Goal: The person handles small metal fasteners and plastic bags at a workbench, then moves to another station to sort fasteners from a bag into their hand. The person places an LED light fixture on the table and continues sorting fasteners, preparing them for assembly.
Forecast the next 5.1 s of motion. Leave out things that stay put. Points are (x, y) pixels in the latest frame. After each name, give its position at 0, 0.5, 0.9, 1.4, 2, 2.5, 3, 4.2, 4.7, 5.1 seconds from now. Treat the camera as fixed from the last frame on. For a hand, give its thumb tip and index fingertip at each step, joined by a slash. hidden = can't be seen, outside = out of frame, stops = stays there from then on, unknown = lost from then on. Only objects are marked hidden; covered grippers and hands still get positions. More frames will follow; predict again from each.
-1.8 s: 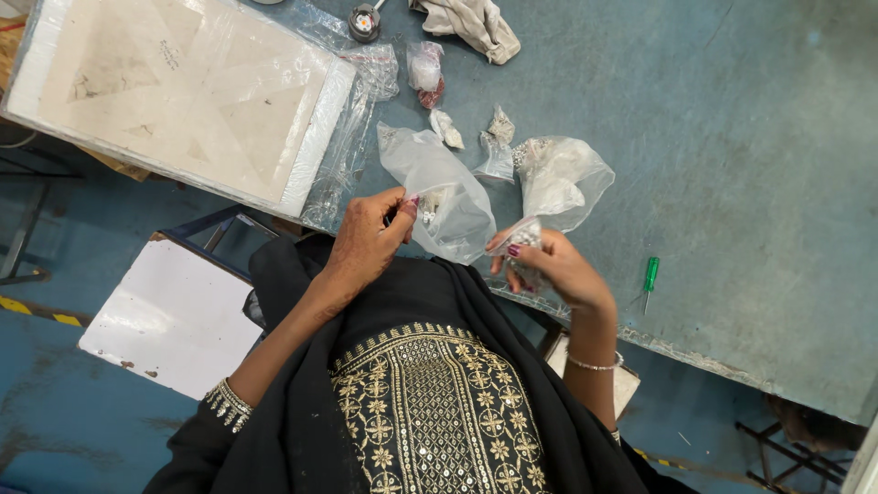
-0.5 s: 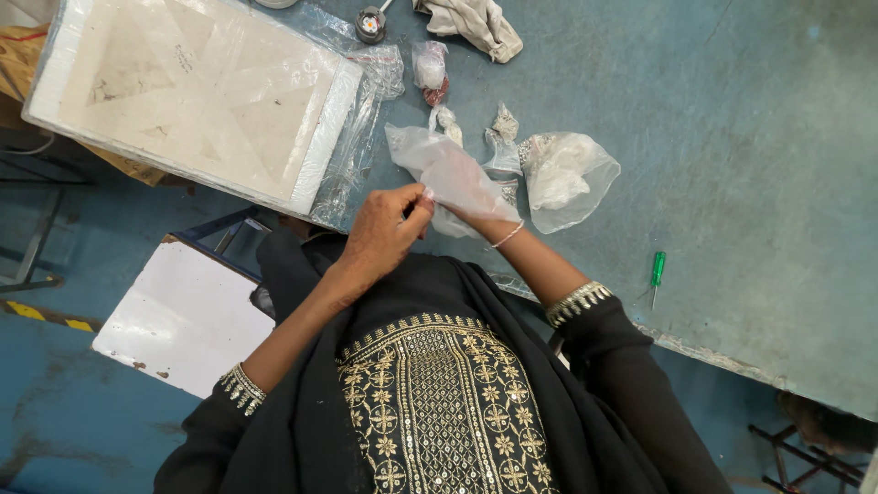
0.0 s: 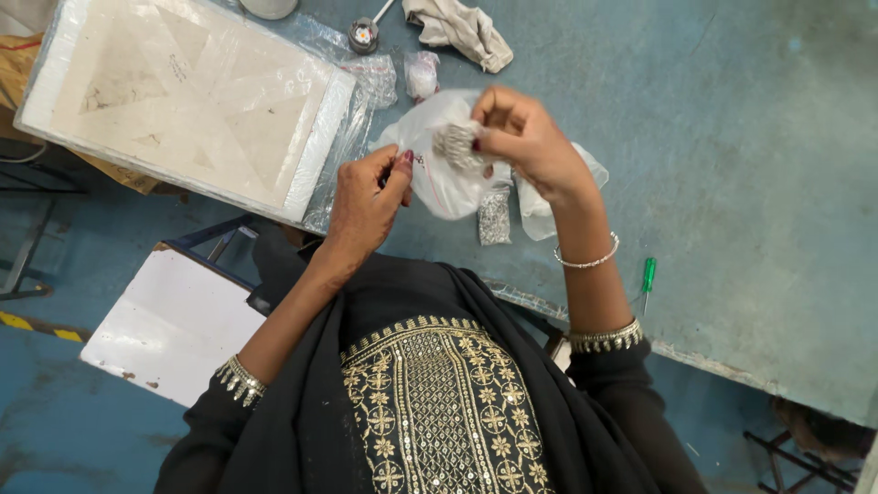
large translucent plastic bag: (439, 154) (445, 155) (449, 161) (443, 178) (430, 178) (423, 185) (458, 177) (362, 231) stops
small zip pouch of whitish parts: (460, 145) (518, 196) (558, 157) (536, 117) (543, 107) stops
handful of silver screws: hidden (436, 163) (436, 160) (438, 156) hidden hidden hidden (513, 168) (431, 174) (379, 182)
left hand: (408, 157)/(405, 183) (412, 160)/(404, 191) (411, 171)/(404, 197) (418, 202)/(407, 221) (453, 245)/(449, 246) (522, 242)/(514, 247) (567, 269)/(551, 276) (478, 132)/(532, 127) (421, 128)/(470, 91) (358, 132)/(417, 81)
right hand: (477, 139)/(476, 125) (534, 175)/(510, 152) (569, 157)/(565, 137) (535, 85)/(543, 82) (411, 178)/(412, 172) (405, 181)/(405, 166) (417, 186)/(413, 163) (552, 149)/(511, 137) (566, 130)/(466, 144) (604, 99)/(536, 92)

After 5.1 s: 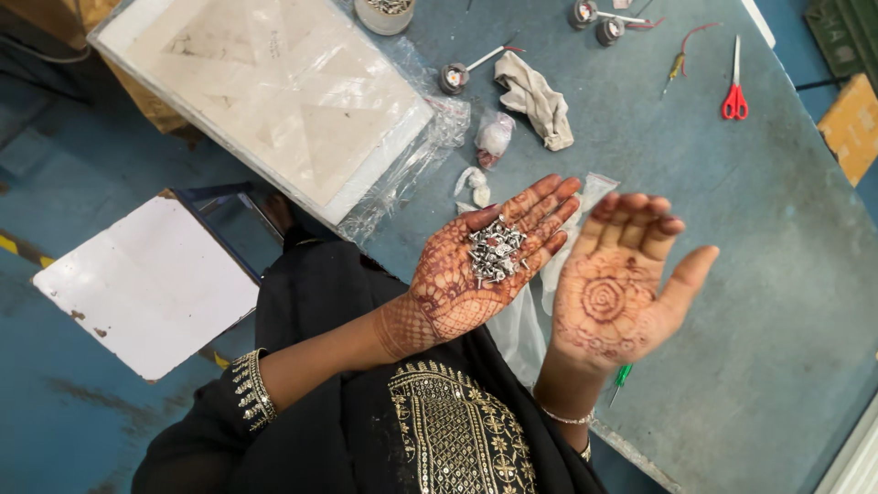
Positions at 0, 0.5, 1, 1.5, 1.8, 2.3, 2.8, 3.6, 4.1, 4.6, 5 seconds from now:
handful of silver screws: (495, 251) (480, 233) (487, 233) (484, 239) (485, 243) (460, 237) (242, 146) outside outside outside outside
left hand: (499, 205)/(560, 178) (482, 181)/(553, 152) (485, 186)/(553, 153) (488, 189)/(556, 159) (490, 190)/(560, 162) (462, 187)/(531, 156) (217, 94)/(289, 39) outside outside outside outside
right hand: (717, 254)/(671, 232) (554, 296)/(550, 230) (475, 359)/(510, 242) (476, 386)/(479, 278) (544, 287)/(551, 265) (485, 260)/(491, 244) (424, 149)/(428, 143) (363, 92)/(365, 77) outside outside (215, 1)/outside

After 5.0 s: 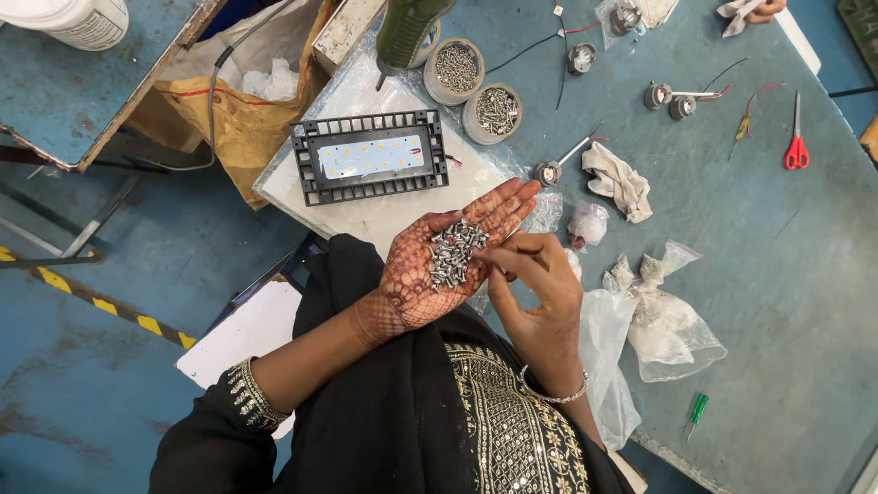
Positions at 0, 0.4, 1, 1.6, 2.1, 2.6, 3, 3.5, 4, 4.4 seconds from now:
handful of silver screws: (456, 252) (454, 257) (453, 270) (449, 281) (451, 281) (458, 279) (454, 271) (444, 252) (433, 243) (460, 259)
left hand: (457, 213)/(521, 180) (451, 219)/(517, 184) (451, 231)/(516, 196) (445, 241)/(512, 205) (455, 241)/(518, 210) (465, 238)/(527, 211) (462, 229)/(524, 209) (445, 205)/(503, 186) (432, 205)/(484, 170) (469, 217)/(522, 200)
right hand: (492, 272)/(489, 252) (504, 281)/(495, 262) (489, 297)/(483, 273) (503, 280)/(499, 261) (484, 267)/(493, 248) (481, 267)/(491, 250) (482, 264)/(493, 254) (486, 234)/(492, 233) (517, 221)/(511, 216) (485, 285)/(489, 257)

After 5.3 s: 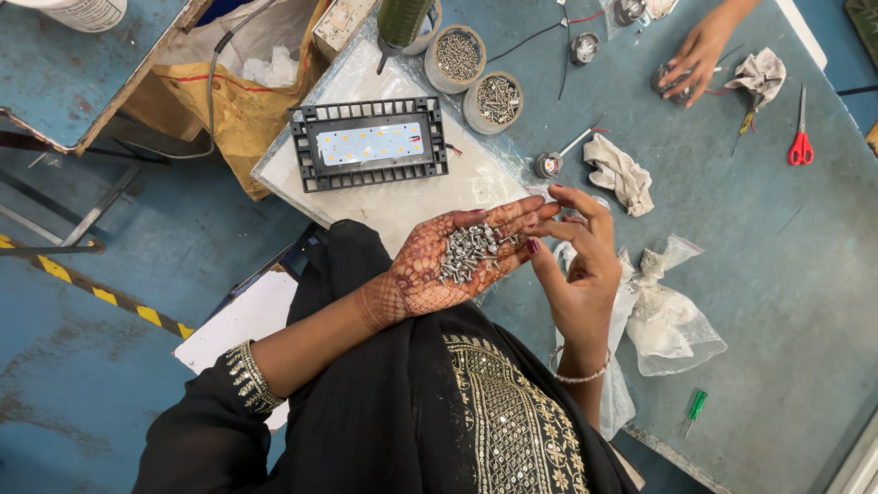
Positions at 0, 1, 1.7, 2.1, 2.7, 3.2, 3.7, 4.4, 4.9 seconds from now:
handful of silver screws: (471, 251) (469, 260) (470, 263) (470, 262) (471, 270) (472, 278) (442, 275) (367, 280) (344, 278)
black LED light fixture: (369, 143) (369, 143) (369, 143) (369, 143) (369, 143) (369, 143) (369, 143) (358, 147) (350, 146)
left hand: (481, 211)/(541, 200) (472, 222)/(537, 208) (468, 227)/(540, 210) (466, 229)/(538, 210) (468, 237)/(538, 225) (472, 248)/(544, 237) (438, 247)/(506, 230) (347, 256)/(413, 217) (317, 253)/(390, 216)
right hand: (529, 245)/(532, 228) (514, 260)/(519, 239) (522, 267)/(519, 248) (514, 273)/(510, 253) (500, 291)/(498, 273) (526, 290)/(528, 267) (516, 269)/(515, 244) (400, 192)/(398, 101) (401, 190)/(379, 97)

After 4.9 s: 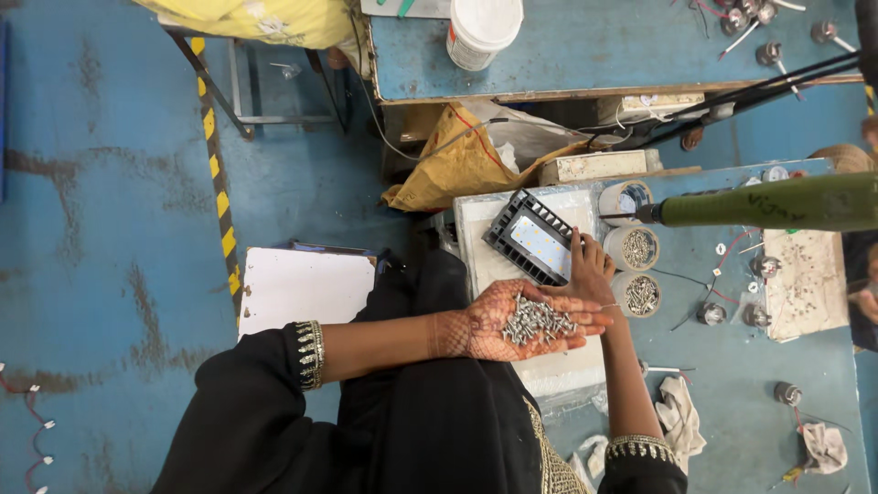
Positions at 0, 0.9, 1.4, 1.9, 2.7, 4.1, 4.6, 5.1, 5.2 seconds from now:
handful of silver screws: (535, 321) (526, 306) (494, 277) (483, 272) (486, 272) (602, 327) stops
black LED light fixture: (536, 240) (537, 238) (547, 246) (572, 224) (565, 230) (578, 247) stops
left hand: (547, 292)/(600, 311) (532, 277)/(594, 299) (497, 249)/(551, 253) (481, 245)/(538, 238) (486, 244)/(542, 240) (620, 293)/(671, 325) (622, 298)/(662, 324) (616, 293)/(656, 318) (617, 294)/(654, 321)
right hand: (538, 293)/(581, 230) (536, 285)/(575, 233) (552, 272)/(571, 240) (597, 249)/(567, 241) (573, 256)/(570, 234) (590, 369)/(600, 356) (623, 375)/(621, 367) (556, 354)/(565, 353) (572, 355)/(582, 353)

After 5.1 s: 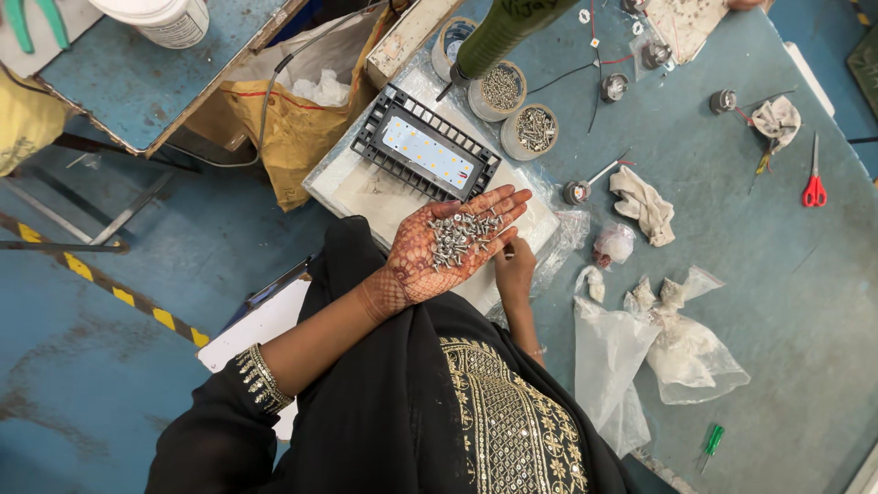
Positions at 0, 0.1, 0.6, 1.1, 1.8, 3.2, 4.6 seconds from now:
handful of silver screws: (462, 236) (463, 237) (473, 249) (469, 264) (467, 274) (470, 270) (475, 270)
left hand: (455, 201)/(515, 187) (456, 202)/(515, 191) (470, 219)/(523, 211) (472, 233)/(528, 225) (471, 231)/(511, 239) (475, 237)/(523, 239) (474, 236)/(526, 235)
right hand: (497, 243)/(503, 236) (507, 237)/(514, 228) (455, 269)/(460, 251) (501, 259)/(504, 242) (490, 270)/(481, 252) (497, 284)/(488, 268) (488, 296)/(485, 278)

